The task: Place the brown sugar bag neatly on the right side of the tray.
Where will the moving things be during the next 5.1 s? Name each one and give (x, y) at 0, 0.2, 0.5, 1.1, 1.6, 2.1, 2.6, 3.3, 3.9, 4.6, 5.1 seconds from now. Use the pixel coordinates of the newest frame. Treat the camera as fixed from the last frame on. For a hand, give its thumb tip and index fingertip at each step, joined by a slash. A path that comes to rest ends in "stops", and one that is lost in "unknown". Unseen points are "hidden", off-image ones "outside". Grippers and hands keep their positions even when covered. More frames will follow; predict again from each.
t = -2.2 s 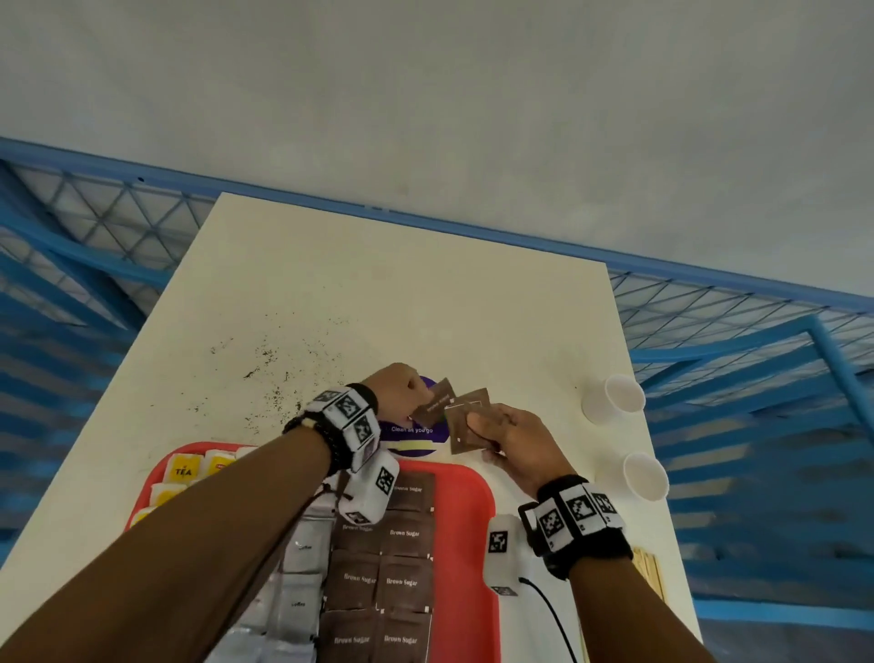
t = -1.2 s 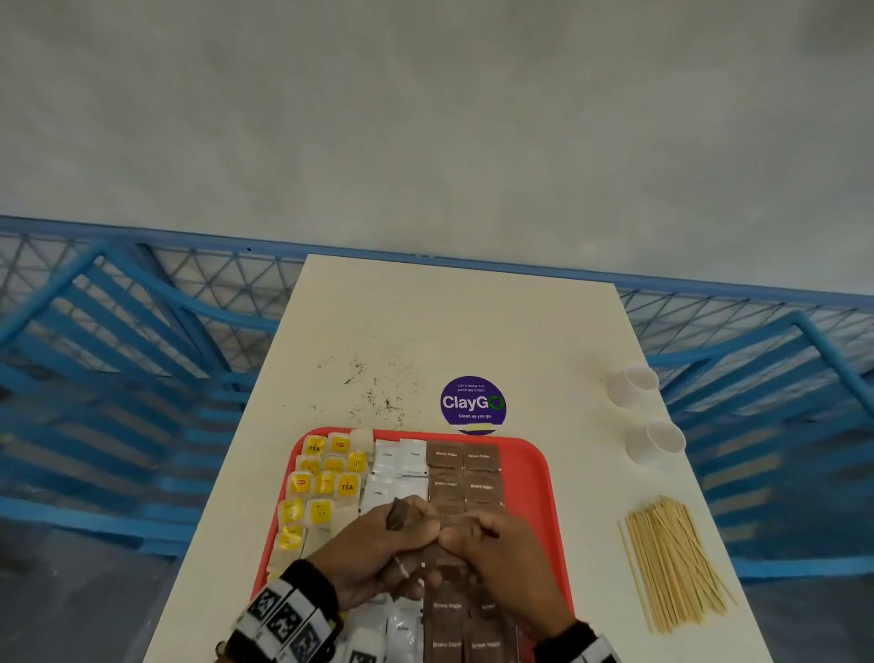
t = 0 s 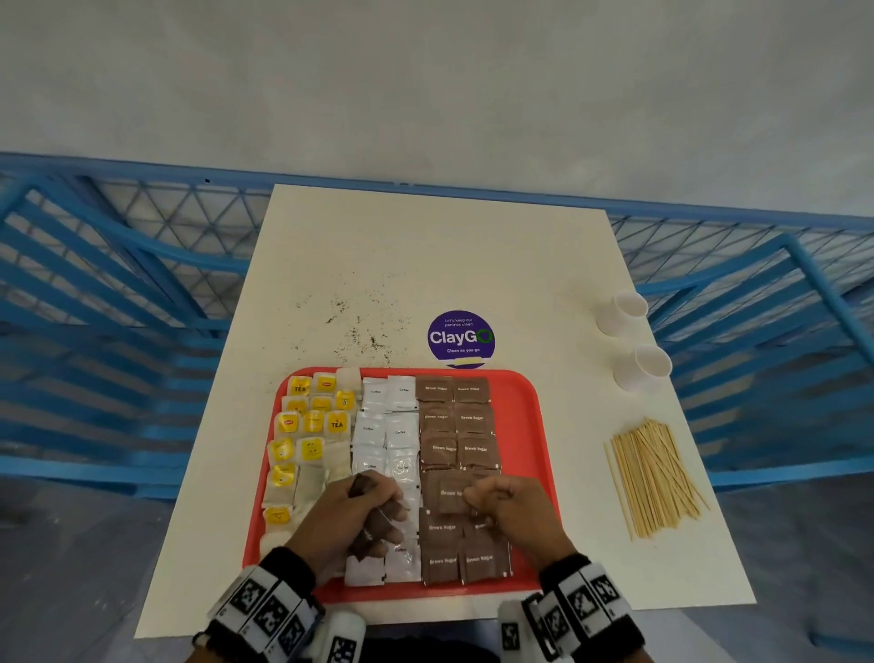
brown sugar packet: (371, 517) (351, 531) (361, 529) (446, 489) (475, 461) (467, 451) (483, 432) (488, 487) (481, 492) stops
brown sugar packet: hidden hidden hidden hidden hidden hidden hidden hidden (409, 502) (445, 450) (457, 465)
left hand: (397, 483)/(402, 502) (373, 488)/(382, 507) (373, 472)/(396, 493) (437, 449)/(474, 466) (457, 461)/(455, 472) (453, 455)/(430, 467) (470, 433)/(458, 449) (421, 470)/(412, 487) (414, 465)/(432, 482) (453, 431)/(460, 450) (444, 429)/(443, 454)
right hand: (464, 493)/(466, 506) (460, 483)/(463, 499) (458, 488)/(481, 504) (420, 524)/(448, 464) (467, 477)/(489, 492) (483, 424)/(485, 453) (494, 430)/(498, 444) (495, 486)/(503, 494) (511, 494)/(517, 506) (451, 467)/(457, 466) (467, 443)/(456, 457)

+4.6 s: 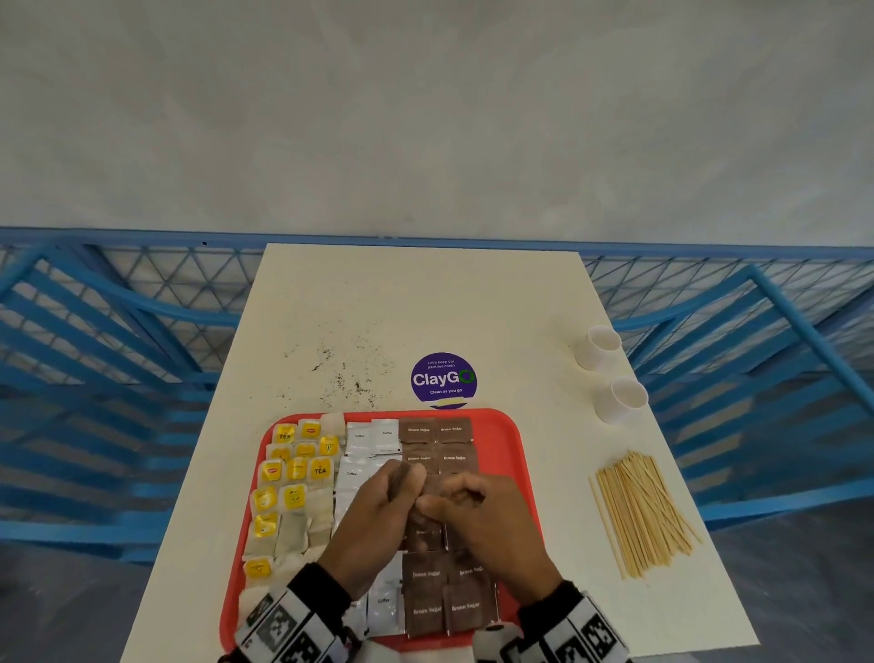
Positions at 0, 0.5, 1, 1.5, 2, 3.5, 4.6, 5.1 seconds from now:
brown sugar packet: (415, 488) (426, 501) (437, 473) (427, 501) (425, 571) (430, 534) stops
brown sugar packet: hidden hidden (382, 478) (379, 507) (327, 547) (448, 485) (468, 570) (465, 571)
left hand: (424, 469)/(434, 488) (415, 467)/(413, 492) (414, 457)/(415, 486) (417, 523)/(406, 521) (353, 554)/(350, 556) (428, 464)/(432, 481) (436, 586)/(428, 565) (446, 570)/(432, 563)
right hand: (422, 505)/(428, 503) (436, 480)/(426, 494) (452, 486)/(457, 507) (443, 499)/(444, 505) (447, 575)/(440, 588) (463, 502)/(473, 524) (479, 563)/(490, 572) (471, 558)/(494, 564)

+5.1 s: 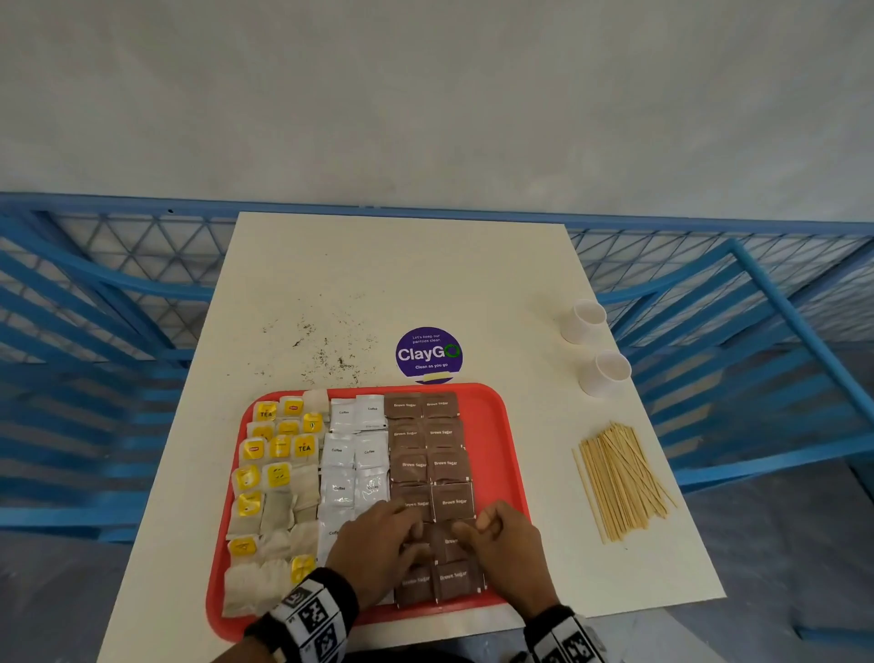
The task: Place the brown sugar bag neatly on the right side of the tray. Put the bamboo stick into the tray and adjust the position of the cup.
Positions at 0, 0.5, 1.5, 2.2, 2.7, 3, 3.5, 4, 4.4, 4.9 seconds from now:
brown sugar packet: (452, 541) (448, 526) (439, 496) (439, 496) (439, 496) (439, 496) (439, 496) (439, 496) hidden hidden
bundle of bamboo sticks: (621, 480) (621, 480) (595, 463) (549, 462) (551, 480) (562, 473) (569, 471) (608, 462) (516, 509) (510, 558)
left hand: (434, 542)/(420, 536) (553, 487)/(533, 499) (589, 451)/(589, 468) (561, 455)/(562, 472) (569, 460)/(557, 472) (584, 460)/(569, 468) (605, 396)/(601, 446) (565, 410)/(602, 442) (507, 554)/(498, 500) (490, 524)/(482, 524)
right hand: (458, 530)/(482, 535) (584, 514)/(594, 539) (583, 500)/(601, 479) (555, 480)/(562, 481) (562, 489)/(565, 484) (570, 493)/(574, 464) (563, 478)/(556, 447) (549, 452)/(562, 470) (525, 521)/(510, 492) (490, 589)/(478, 572)

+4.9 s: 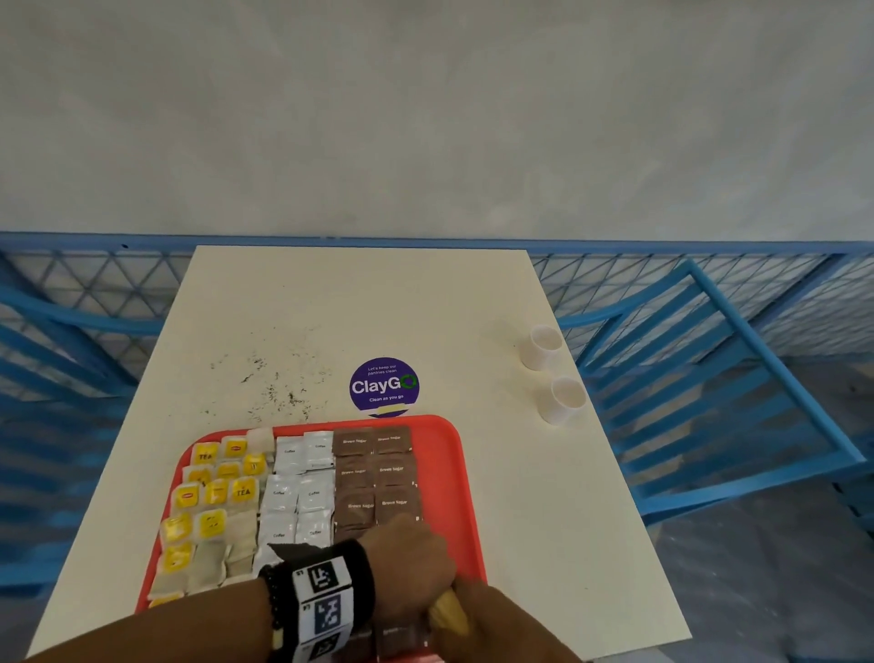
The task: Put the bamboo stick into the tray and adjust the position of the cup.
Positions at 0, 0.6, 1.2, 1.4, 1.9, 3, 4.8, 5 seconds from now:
bundle of bamboo sticks: (447, 610) (436, 511) (436, 530) (435, 536) (437, 543) (434, 544) (316, 507) (316, 507)
left hand: (427, 572)/(420, 571) (451, 513)/(439, 530) (442, 526)/(428, 515) (443, 533)/(424, 519) (433, 525)/(431, 518) (435, 537)/(430, 525) unknown
right hand: (420, 647)/(410, 628) (438, 540)/(461, 524) (449, 528)/(461, 509) (455, 530)/(463, 511) (459, 508)/(460, 493) (469, 533)/(476, 525) unknown

